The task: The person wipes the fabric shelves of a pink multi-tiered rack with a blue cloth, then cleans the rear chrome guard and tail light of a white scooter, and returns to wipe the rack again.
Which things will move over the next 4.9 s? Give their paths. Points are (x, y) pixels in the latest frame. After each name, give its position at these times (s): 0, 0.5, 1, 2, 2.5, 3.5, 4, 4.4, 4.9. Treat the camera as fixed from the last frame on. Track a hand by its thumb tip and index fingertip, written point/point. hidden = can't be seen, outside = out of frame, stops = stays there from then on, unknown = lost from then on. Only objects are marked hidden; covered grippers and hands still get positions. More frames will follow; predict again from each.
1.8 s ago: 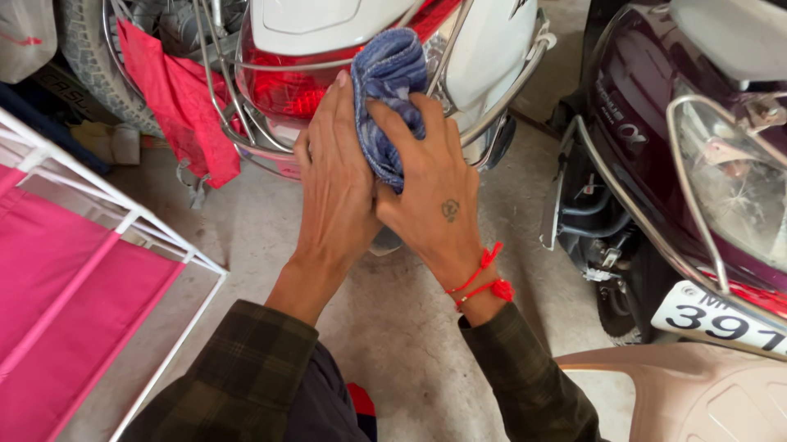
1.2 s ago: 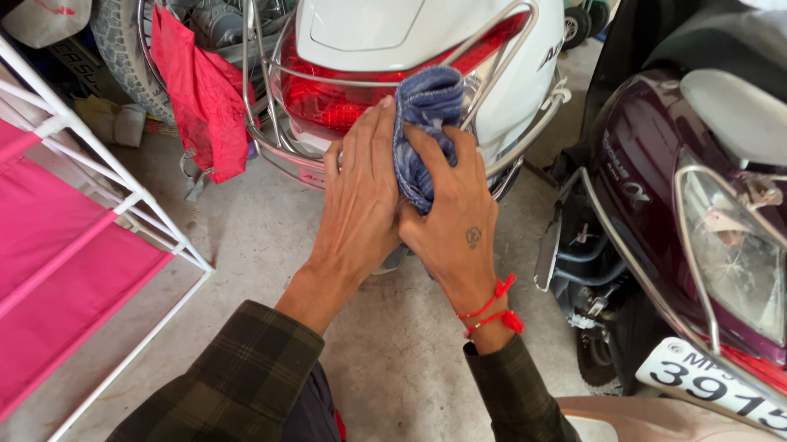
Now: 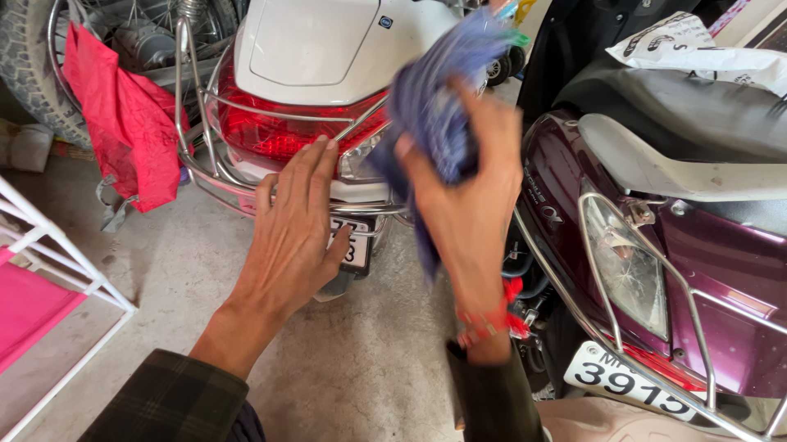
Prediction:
blue striped cloth: (437, 110) (386, 207) (419, 118) (361, 185) (383, 50) (357, 190) (385, 142) (379, 215) (354, 215)
left hand: (340, 230)/(326, 142) (334, 221)/(330, 152) (336, 221)/(329, 151) (315, 226)/(311, 151) (316, 235)/(312, 158) (312, 248)/(325, 216) (309, 247)/(320, 209) (316, 248)/(320, 209) (327, 252)/(322, 211)
right hand: (397, 152)/(438, 95) (375, 250)/(386, 195) (400, 159)/(421, 100) (354, 234)/(359, 176) (376, 102)/(389, 32) (356, 235)/(362, 174) (381, 191)/(390, 127) (375, 248)/(384, 187) (352, 253)/(350, 195)

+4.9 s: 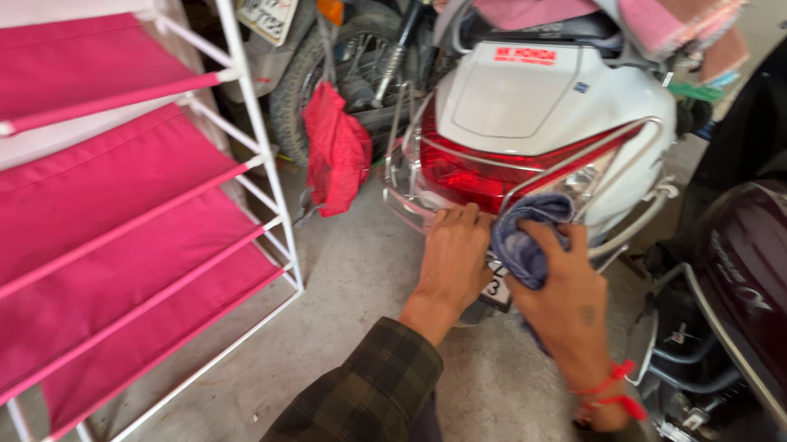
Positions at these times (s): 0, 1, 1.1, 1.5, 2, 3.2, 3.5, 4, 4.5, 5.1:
blue striped cloth: (523, 241) (297, 188) (257, 189) (3, 167) outside hidden hidden hidden hidden hidden
left hand: (480, 266)/(486, 230) (272, 248)/(227, 167) (246, 249)/(190, 161) (26, 269)/outside unknown
right hand: (511, 273)/(525, 223) (294, 211)/(290, 152) (252, 215)/(244, 148) (17, 212)/outside unknown

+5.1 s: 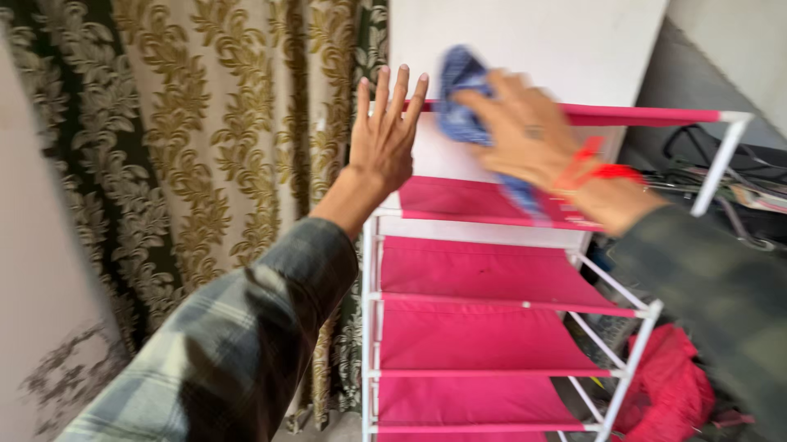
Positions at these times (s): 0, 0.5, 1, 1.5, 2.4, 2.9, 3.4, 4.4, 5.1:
blue striped cloth: (465, 108) (589, 118) (448, 115) (622, 119) (653, 118) (527, 107) (699, 126) (693, 171) (669, 229)
left hand: (400, 152)/(414, 78) (389, 174)/(403, 89) (396, 180)/(404, 96) (443, 182)/(479, 93) (440, 183)/(474, 95) (434, 179)/(467, 94) (438, 181)/(475, 97) (479, 282)/(493, 207) (478, 287)/(494, 209)
right hand: (481, 153)/(464, 97) (579, 149)/(585, 99) (462, 153)/(443, 105) (611, 144)/(619, 97) (643, 146)/(650, 97) (537, 144)/(525, 100) (692, 139)/(721, 100) (675, 185)/(718, 149) (654, 241)/(688, 203)

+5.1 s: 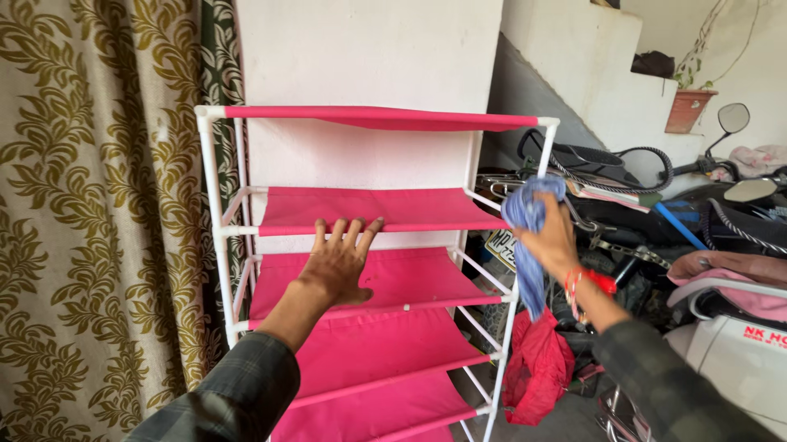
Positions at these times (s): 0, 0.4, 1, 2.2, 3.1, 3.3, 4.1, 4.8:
blue striped cloth: (526, 219) (530, 195) (524, 220) (398, 228) (454, 234) (394, 234) (487, 233) (311, 246)
left hand: (371, 297)/(378, 218) (367, 297)/(375, 218) (367, 297)/(375, 216) (263, 291)/(266, 216) (260, 295)/(261, 219) (263, 295)/(262, 219) (270, 294)/(269, 218) (271, 299)/(264, 227)
right hand: (517, 230)/(538, 195) (519, 205)/(540, 171) (516, 232)/(533, 196) (390, 259)/(396, 215) (450, 259)/(455, 215) (388, 263)/(396, 213) (481, 258)/(487, 216) (325, 288)/(303, 240)

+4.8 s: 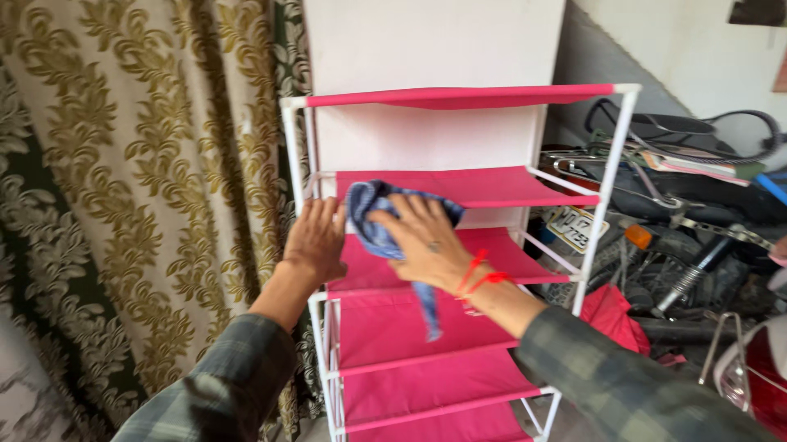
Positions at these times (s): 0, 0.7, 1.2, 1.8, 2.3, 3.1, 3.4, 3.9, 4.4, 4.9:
blue striped cloth: (381, 221) (382, 268) (377, 296) (367, 292) (473, 286) (428, 294) (485, 309) (418, 314) (484, 312) (519, 293)
left hand: (344, 271)/(336, 204) (353, 354)/(345, 282) (355, 354)/(340, 286) (350, 354)/(336, 284) (351, 357)/(341, 278) (350, 360)/(340, 280) (350, 360)/(340, 280) (360, 345)/(361, 278) (436, 349)/(423, 272) (429, 351)/(426, 270)
right hand: (395, 261)/(373, 216) (393, 305)/(378, 266) (393, 332)/(375, 297) (360, 330)/(355, 292) (482, 313)/(473, 285) (459, 316)/(440, 289) (516, 310)/(493, 281) (442, 310)/(420, 284) (512, 299)/(487, 282) (522, 292)/(514, 263)

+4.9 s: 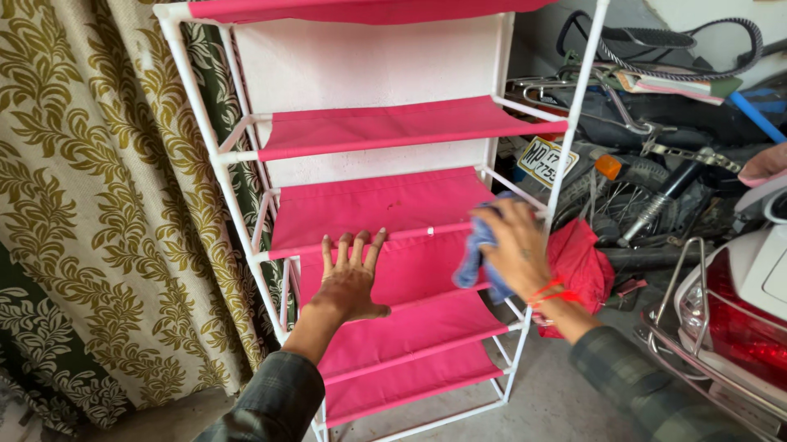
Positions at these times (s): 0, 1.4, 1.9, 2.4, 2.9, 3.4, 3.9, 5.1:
blue striped cloth: (482, 246) (309, 320) (422, 296) (427, 294) (338, 314) (422, 293) (498, 280) (479, 345)
left hand: (388, 316)/(379, 228) (304, 376)/(299, 323) (301, 377)/(304, 317) (303, 377)/(304, 316) (310, 391)/(304, 319) (310, 390)/(304, 319) (313, 389)/(303, 316) (305, 389)/(302, 317)
right hand: (485, 244)/(475, 213) (322, 336)/(298, 321) (436, 306)/(416, 290) (431, 313)/(411, 284) (351, 334)/(324, 320) (437, 311)/(412, 299) (519, 293)/(491, 271) (490, 347)/(481, 315)

